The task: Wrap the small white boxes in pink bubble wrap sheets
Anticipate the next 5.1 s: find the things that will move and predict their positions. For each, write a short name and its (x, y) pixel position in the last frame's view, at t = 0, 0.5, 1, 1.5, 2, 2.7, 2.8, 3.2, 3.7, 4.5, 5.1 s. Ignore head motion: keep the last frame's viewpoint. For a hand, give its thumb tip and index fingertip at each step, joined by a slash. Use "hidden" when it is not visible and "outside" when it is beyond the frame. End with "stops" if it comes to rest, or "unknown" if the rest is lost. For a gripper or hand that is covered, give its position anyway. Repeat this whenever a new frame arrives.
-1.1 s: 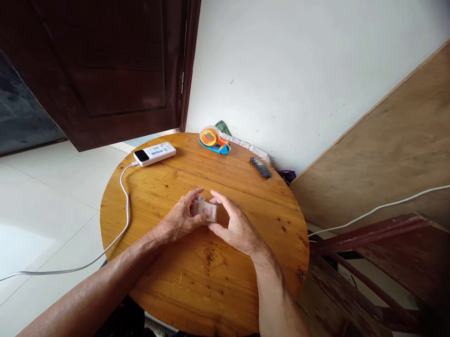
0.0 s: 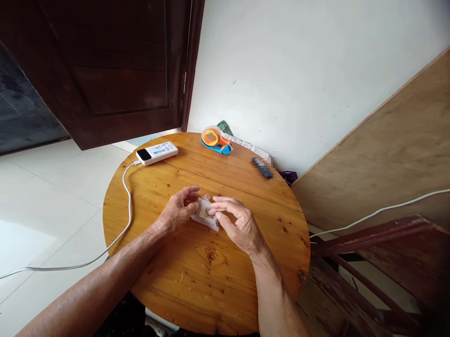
pink bubble wrap sheet: (206, 213) (206, 212) (208, 215) (217, 216) (217, 214) (207, 222) (211, 217) (215, 210) (210, 216) stops
small white box: (206, 213) (206, 214) (208, 217) (212, 224) (210, 230) (205, 233) (205, 233) (204, 221) (200, 228) (199, 229) (198, 225)
small strip of clear tape: hidden hidden hidden (234, 196) (218, 170) stops
left hand: (201, 205)/(199, 189) (200, 207)/(201, 193) (206, 213)/(206, 195) (213, 230)/(213, 197) (215, 225)/(213, 192) (204, 212)/(210, 197) (203, 208)/(207, 195) (203, 205)/(196, 201) unknown
right hand: (218, 211)/(211, 211) (217, 218)/(208, 213) (220, 204)/(217, 207) (245, 189)/(239, 187) (231, 195)/(230, 196) (217, 205)/(220, 207) (227, 201)/(227, 205) (236, 197)/(236, 203) (245, 195)/(246, 201) (234, 195)/(230, 190) (230, 201)/(238, 183)

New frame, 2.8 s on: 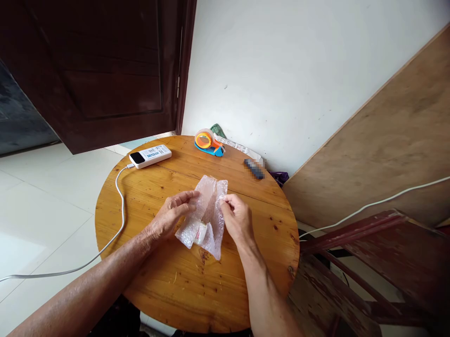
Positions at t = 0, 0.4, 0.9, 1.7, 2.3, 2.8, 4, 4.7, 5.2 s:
pink bubble wrap sheet: (204, 217) (208, 210) (204, 216) (204, 217) (202, 216) (208, 204) (203, 206) (205, 211) (205, 213)
small white box: (198, 232) (197, 221) (194, 228) (193, 229) (192, 225) (204, 217) (248, 208) (251, 208) (233, 206)
left hand: (196, 208)/(200, 195) (196, 206)/(190, 202) unknown
right hand: (219, 201)/(220, 205) (228, 196)/(228, 202) (236, 195)/(238, 200) (226, 194)/(222, 190) (222, 201)/(230, 183) (226, 199)/(237, 185) (250, 198)/(253, 189) (206, 217)/(202, 200) (229, 202)/(225, 195)

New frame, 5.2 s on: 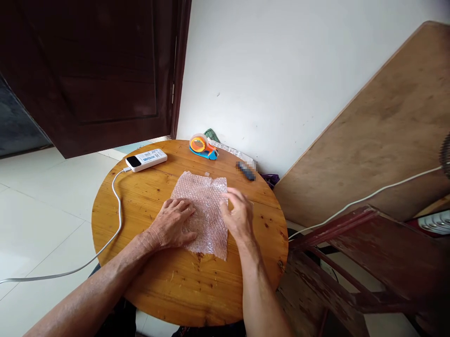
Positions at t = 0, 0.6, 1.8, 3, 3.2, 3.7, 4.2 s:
pink bubble wrap sheet: (201, 213) (202, 213) (201, 207) (201, 198) (200, 199) (203, 202) (202, 195)
small white box: (227, 206) (207, 204) (200, 209) (202, 210) (201, 211) (201, 212) hidden
left hand: (195, 235)/(197, 213) (190, 228)/(194, 207) (184, 216)/(191, 212) (197, 209)/(194, 211) stops
right hand: (224, 202)/(220, 195) (207, 213)/(206, 194) (201, 221)/(199, 199) (209, 209)/(211, 211) (209, 209)/(211, 211) (211, 208)/(214, 210) (202, 210)/(196, 209)

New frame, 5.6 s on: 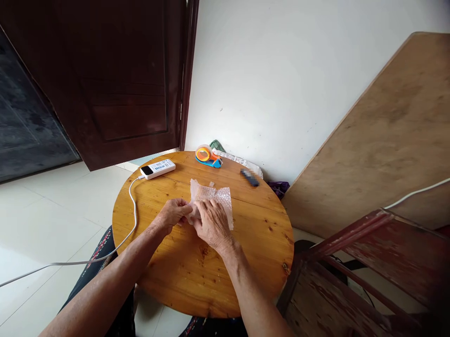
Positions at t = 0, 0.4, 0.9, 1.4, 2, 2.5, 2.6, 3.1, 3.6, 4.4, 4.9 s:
pink bubble wrap sheet: (211, 201) (215, 203) (214, 206) (212, 204) (209, 201) (210, 200) (211, 200) (211, 202) (209, 213) (212, 209) (212, 206)
left hand: (195, 208)/(188, 210) (196, 216)/(201, 216) (200, 218)/(202, 221) (201, 218)/(208, 217) (201, 220)/(207, 213) (204, 221)/(208, 211) (206, 219)/(206, 208) (199, 223)/(208, 206) (199, 223)/(209, 201) (199, 224)/(213, 205) (200, 224)/(214, 212)
right hand: (195, 218)/(193, 209) (208, 217)/(202, 199) (227, 211)/(234, 208) (216, 211)/(222, 199) (211, 210)/(213, 201) (211, 210)/(209, 203) (212, 213)/(210, 201) (217, 217)/(218, 201) (216, 202)/(201, 197) (222, 197)/(216, 199) (225, 195)/(231, 193)

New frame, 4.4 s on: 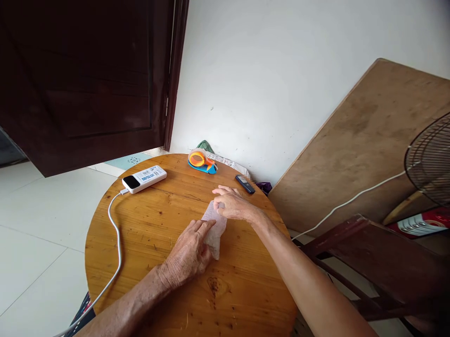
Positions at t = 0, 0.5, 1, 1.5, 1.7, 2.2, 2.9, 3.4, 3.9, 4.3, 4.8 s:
pink bubble wrap sheet: (214, 227) (215, 225) (216, 222) (214, 225) (212, 226) (213, 224) (213, 221) (211, 223) (210, 235) (204, 239) (204, 242)
left hand: (202, 249)/(216, 223) (203, 249)/(217, 232) (202, 249)/(217, 233) (200, 250)/(216, 234) (203, 249)/(218, 235) (205, 251)/(217, 240) (204, 251)/(218, 235) (203, 245)/(214, 235) (198, 242)/(201, 238) (202, 240)/(203, 215) (204, 241)/(210, 220)
right hand: (222, 210)/(217, 214) (226, 208)/(230, 203) (222, 206)/(222, 207) (215, 206)/(217, 209) (214, 206)/(219, 210) (212, 202)/(216, 205) (215, 199)/(214, 200) (214, 207)/(216, 208) (214, 227)/(214, 227) (205, 241)/(202, 242) (206, 244)/(201, 245)

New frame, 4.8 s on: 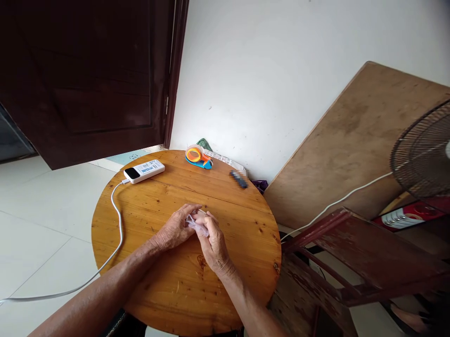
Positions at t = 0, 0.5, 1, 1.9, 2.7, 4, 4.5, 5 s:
left hand: (197, 225)/(203, 207) (199, 224)/(204, 208) (200, 209)/(196, 222) (203, 223)/(199, 210) (203, 225)/(200, 217) (199, 231)/(202, 220) (200, 228)/(202, 218) (205, 223)/(201, 207)
right hand: (197, 226)/(193, 226) (200, 239)/(194, 215) (204, 224)/(201, 202) (212, 204)/(212, 205) (206, 219)/(200, 214) (209, 208)/(207, 210) (209, 211)/(210, 214) (206, 212)/(203, 210)

